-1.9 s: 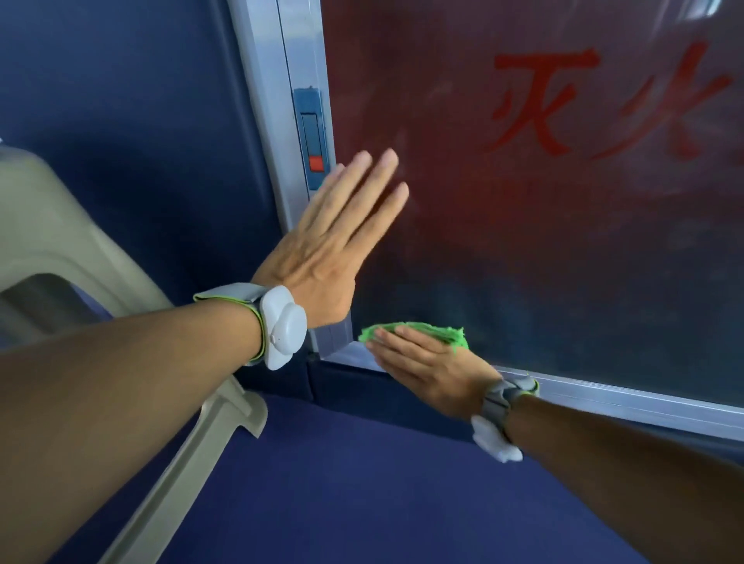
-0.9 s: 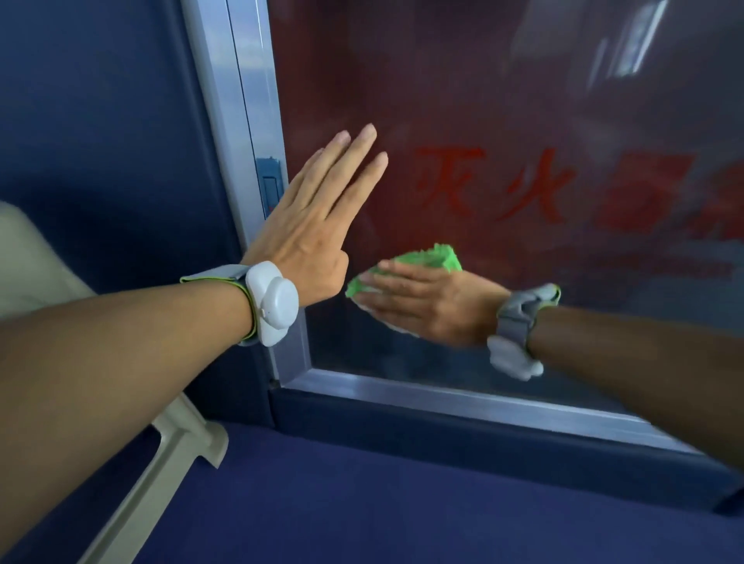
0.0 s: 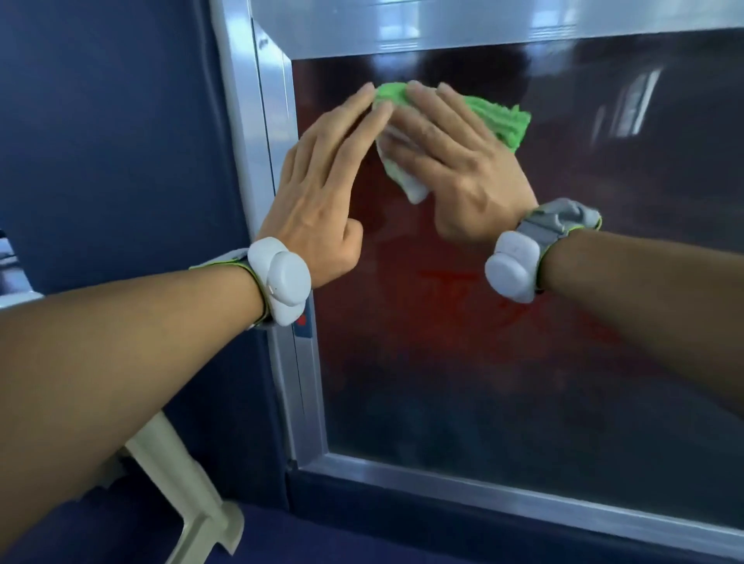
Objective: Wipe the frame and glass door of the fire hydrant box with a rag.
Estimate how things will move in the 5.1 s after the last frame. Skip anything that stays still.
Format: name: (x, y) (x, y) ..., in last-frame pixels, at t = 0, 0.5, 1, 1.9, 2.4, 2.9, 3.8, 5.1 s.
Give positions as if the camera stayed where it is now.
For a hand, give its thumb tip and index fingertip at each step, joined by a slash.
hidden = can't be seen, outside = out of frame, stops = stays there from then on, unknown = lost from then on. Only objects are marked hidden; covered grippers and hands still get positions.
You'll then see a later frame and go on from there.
green and white rag: (448, 130) (439, 147) outside (556, 245) (516, 209) (635, 130) (499, 373) (461, 439)
left hand: (340, 219)/(371, 108) (385, 121)/(428, 2) (512, 128)/(594, 11) (441, 217)/(508, 123) (425, 229)/(485, 125) (444, 271)/(487, 173) (431, 360)/(478, 282) (436, 364)/(468, 299)
right hand: (420, 164)/(393, 128) (397, 193)/(370, 153) outside (529, 258)/(512, 223) (474, 234)/(462, 191) (608, 158)/(601, 100) (491, 386)/(464, 349) (453, 458)/(420, 430)

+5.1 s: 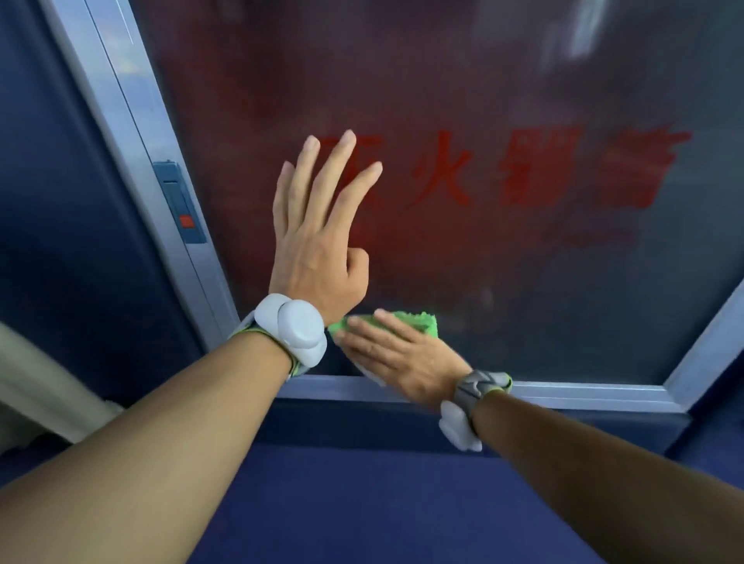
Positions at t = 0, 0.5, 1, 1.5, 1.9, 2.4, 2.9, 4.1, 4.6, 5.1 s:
green and white rag: (388, 335) (413, 358) (611, 134) (552, 291) (641, 201) (670, 222) (588, 350) hidden hidden outside
left hand: (345, 248)/(372, 164) (373, 278)/(418, 202) (444, 241)/(497, 155) (477, 273)/(539, 202) (486, 285)/(536, 205) (539, 296)/(594, 216) (592, 293)/(655, 228) (596, 285)/(669, 236) unknown
right hand: (381, 355)/(344, 331) (407, 378)/(377, 361) (595, 158)/(601, 98) (543, 303)/(501, 290) (613, 216)/(606, 177) (647, 235)/(627, 204) (572, 368)/(542, 354) unknown

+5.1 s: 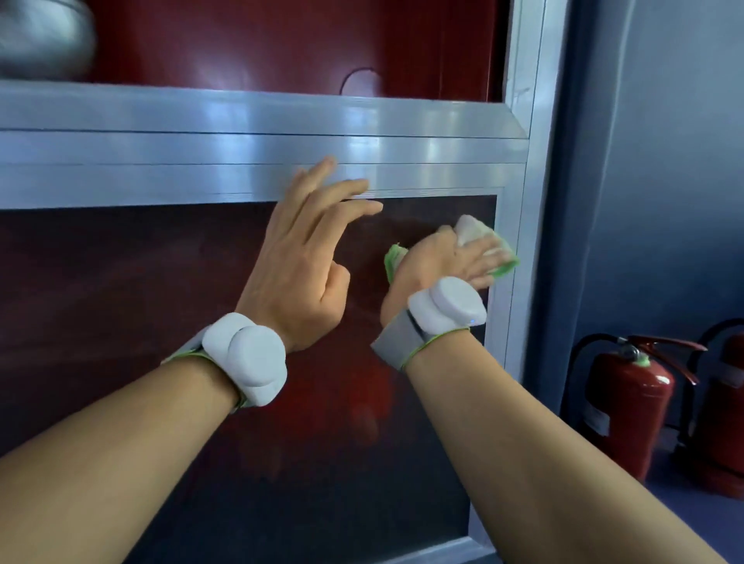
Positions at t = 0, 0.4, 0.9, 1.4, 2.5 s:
green and white rag: (463, 249) (310, 272) (483, 248) (442, 291) (526, 264)
left hand: (321, 264)/(368, 201) (283, 215)/(326, 173) (326, 231)/(376, 194) (409, 226)/(456, 192) (449, 340)/(491, 278)
right hand: (446, 234)/(497, 236) (254, 307)/(240, 254) (466, 273)/(485, 214) (437, 320)/(399, 310) (499, 267)/(517, 237)

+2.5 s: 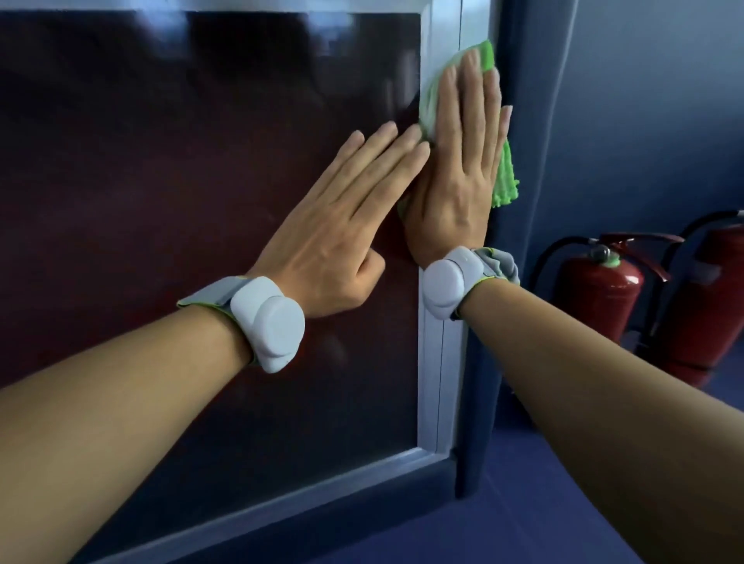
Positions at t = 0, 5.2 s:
green and white rag: (467, 126) (277, 534)
left hand: (365, 238)/(414, 144) (280, 514)/(261, 517)
right hand: (430, 132)/(457, 88) (336, 517)/(342, 519)

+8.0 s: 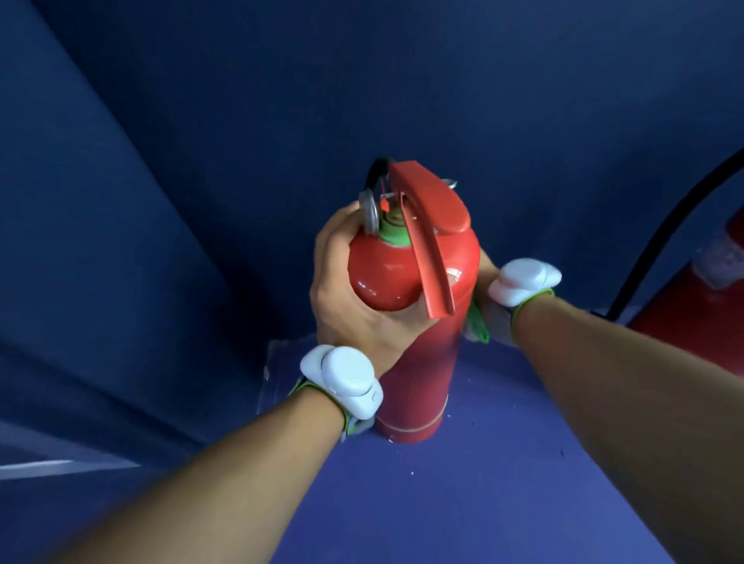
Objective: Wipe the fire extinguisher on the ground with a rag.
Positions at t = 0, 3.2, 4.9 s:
green and white rag: (475, 320) (477, 272) (439, 316)
left hand: (436, 272)/(365, 218) (434, 267)/(375, 219) (414, 258)/(373, 207)
right hand: (432, 254)/(437, 252) (440, 230)/(431, 256) (464, 241)/(438, 246)

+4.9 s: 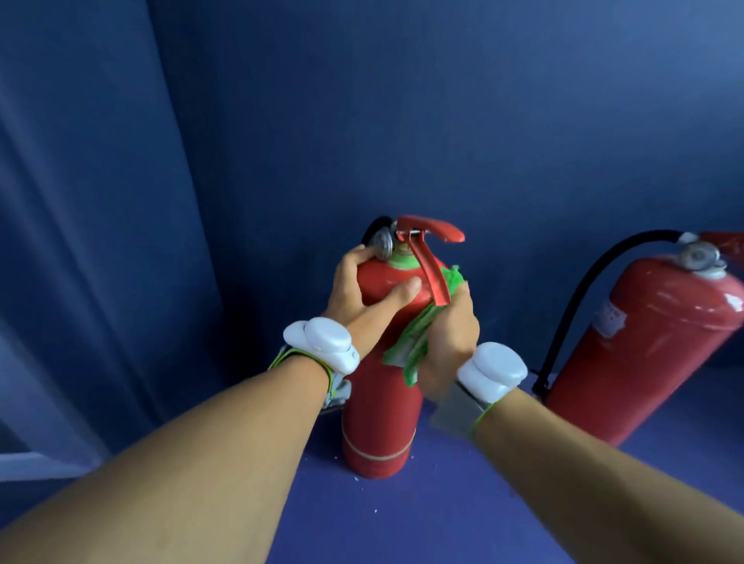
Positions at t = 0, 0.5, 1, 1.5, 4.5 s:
green and white rag: (421, 329) (431, 284) (423, 308) (381, 316) (350, 370)
left hand: (410, 278)/(383, 243) (387, 275)/(367, 245) (409, 301)/(385, 281) (343, 288)/(330, 291) (344, 368)/(347, 354)
right hand: (442, 274)/(423, 278) (446, 273)/(436, 264) (431, 335)/(416, 293) (399, 322)/(461, 288) (452, 304)/(443, 284)

